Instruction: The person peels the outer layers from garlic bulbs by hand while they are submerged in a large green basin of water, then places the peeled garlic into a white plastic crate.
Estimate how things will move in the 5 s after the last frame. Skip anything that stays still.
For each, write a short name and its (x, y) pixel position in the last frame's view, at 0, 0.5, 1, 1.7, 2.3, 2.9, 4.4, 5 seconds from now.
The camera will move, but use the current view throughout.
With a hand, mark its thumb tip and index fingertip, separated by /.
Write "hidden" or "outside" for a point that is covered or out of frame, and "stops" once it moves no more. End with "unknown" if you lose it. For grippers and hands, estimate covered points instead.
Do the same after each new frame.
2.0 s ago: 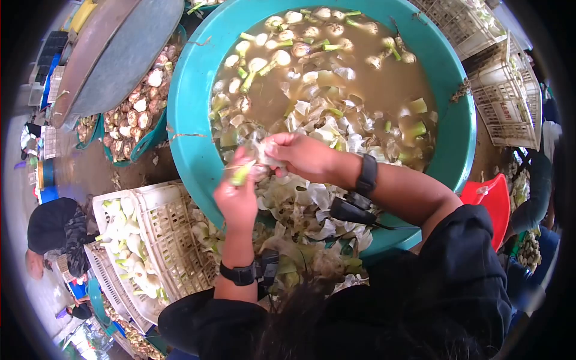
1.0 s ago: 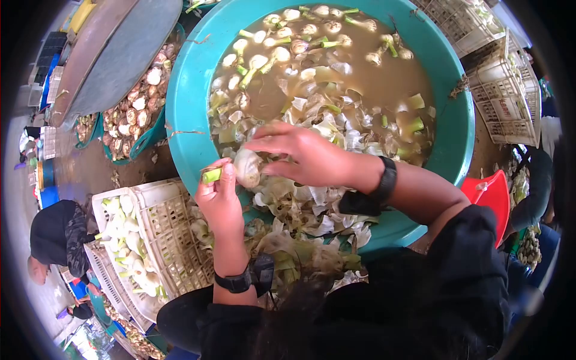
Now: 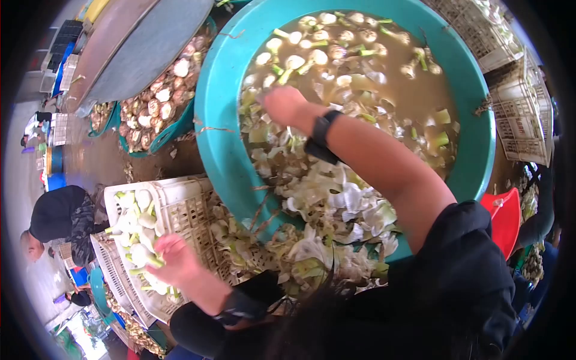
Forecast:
garlic bulb with green stem: hidden (244, 175) (275, 183) (243, 179) hidden hidden hidden hidden
garlic bulb with green stem: hidden hidden hidden hidden hidden (267, 101) (287, 187) hidden
left hand: (148, 250)/(155, 243) (238, 161)/(246, 155) (281, 183)/(281, 170) (225, 187)/(229, 173) (142, 265)/(143, 255) (231, 123)/(240, 126) (249, 190)/(270, 189) (241, 211)/(246, 202)
right hand: (272, 106)/(266, 100) (245, 164)/(239, 157) (286, 176)/(292, 187) (298, 181)/(291, 188) (285, 99)/(291, 93) (278, 106)/(283, 114) (402, 172)/(402, 170) (315, 191)/(324, 188)

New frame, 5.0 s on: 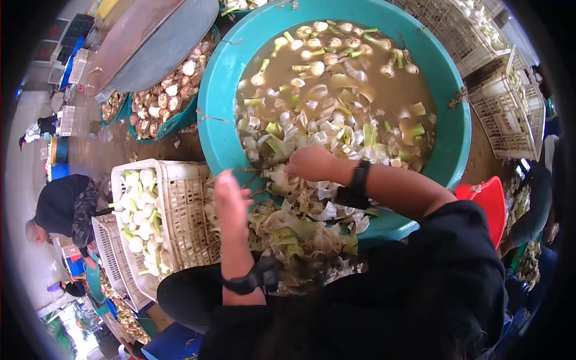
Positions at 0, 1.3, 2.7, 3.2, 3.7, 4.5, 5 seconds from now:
garlic bulb with green stem: hidden (295, 152) (221, 177) hidden hidden hidden hidden
garlic bulb with green stem: (317, 68) (317, 68) (317, 68) (295, 73) (269, 143) (257, 146) (256, 144)
left hand: (225, 173)/(231, 171) (289, 166)/(286, 155) (210, 178)/(216, 177) (237, 130)/(239, 136) (264, 138)/(268, 139) (244, 154)/(246, 151) (260, 157)/(249, 140)
right hand: (291, 169)/(300, 168) (303, 145)/(299, 156) (272, 170)/(274, 160) (291, 77)/(296, 65) (291, 157)/(296, 156) (302, 179)/(304, 174) (272, 154)/(268, 150)

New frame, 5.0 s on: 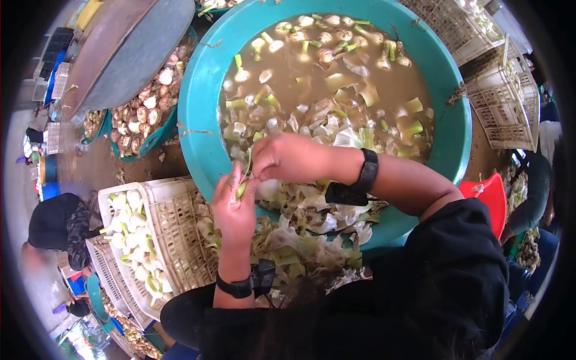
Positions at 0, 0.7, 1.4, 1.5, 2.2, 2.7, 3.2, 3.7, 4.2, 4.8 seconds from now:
garlic bulb with green stem: (247, 177) (161, 234) hidden hidden hidden hidden hidden hidden hidden hidden
garlic bulb with green stem: (241, 76) (241, 76) (199, 149) (205, 169) (235, 287) (215, 263) (222, 245) (219, 227) (188, 220) (189, 213)
left hand: (251, 179)/(237, 161) (152, 241)/(154, 234) (187, 142)/(218, 142) (197, 145)/(214, 154) (217, 269)/(235, 235) (227, 256)/(190, 212) (227, 245)/(209, 203) (228, 231)/(215, 206) (180, 205)/(184, 200) (175, 198)/(192, 197)
right hand: (264, 174)/(259, 170) (258, 164)/(258, 149) (225, 154)/(231, 151) (235, 177)/(245, 175) (252, 264)/(256, 266) (246, 251)/(257, 246) (243, 226)/(250, 240) (241, 207)/(240, 205) (237, 212)/(228, 178) (215, 220)/(226, 208)

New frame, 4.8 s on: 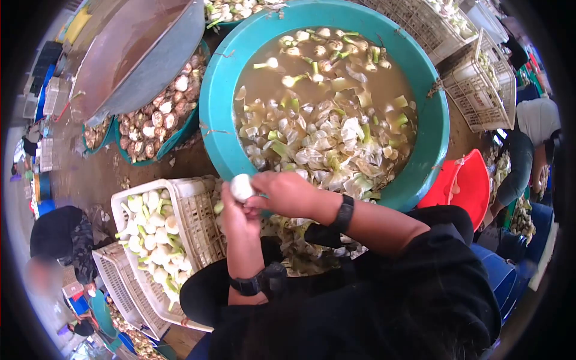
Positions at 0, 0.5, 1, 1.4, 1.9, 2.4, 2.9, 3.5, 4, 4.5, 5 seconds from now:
garlic bulb with green stem: (288, 81) (271, 85) (267, 152) (269, 162) (197, 187) hidden hidden hidden hidden hidden hidden
garlic bulb with green stem: hidden (322, 66) (322, 66) (322, 66) (322, 66) (304, 79) (270, 155) (247, 162) (219, 173) hidden hidden
garlic bulb with green stem: hidden hidden hidden hidden hidden hidden (322, 57) (322, 57) (322, 57) (318, 61) (273, 138)
left hand: (215, 183)/(230, 182) (210, 149)/(224, 151) (256, 143)/(264, 141) (269, 170)/(267, 155) (188, 195)/(194, 192) (238, 127)/(238, 128) (257, 141)/(267, 140) (238, 166)/(236, 158) (201, 171)/(215, 166) (191, 162)/(197, 159) (262, 132)/(268, 139)
right hand: (258, 196)/(264, 187) (275, 93)/(286, 96) (274, 157)/(279, 166) (275, 150)/(271, 158) (302, 147)/(298, 143) (310, 85)/(312, 86) (283, 155)/(284, 162) (285, 176)/(286, 179) (269, 185)/(257, 168) (317, 72)/(320, 69) (285, 154)/(289, 154)

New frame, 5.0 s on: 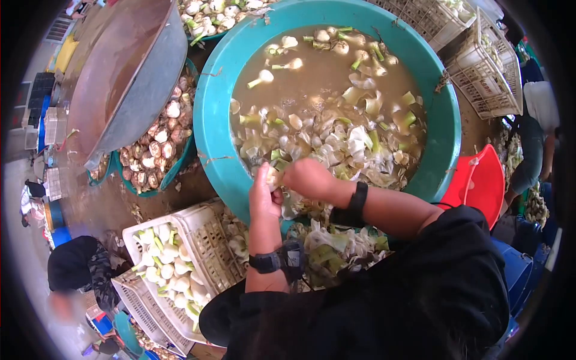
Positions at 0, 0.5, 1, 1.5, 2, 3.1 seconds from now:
garlic bulb with green stem: (273, 177) (274, 208) (272, 208) (283, 204) (264, 224) (248, 228)
left hand: (263, 161)/(270, 166) (265, 182)/(270, 176) (256, 185)/(265, 168) (279, 197)/(280, 186) (237, 196)/(236, 189) (214, 212)/(227, 201)
right hand: (290, 180)/(294, 179) (288, 193)/(290, 193) (288, 194)/(286, 199) (287, 178)/(284, 185) (271, 199)/(259, 179) (315, 173)/(323, 171)

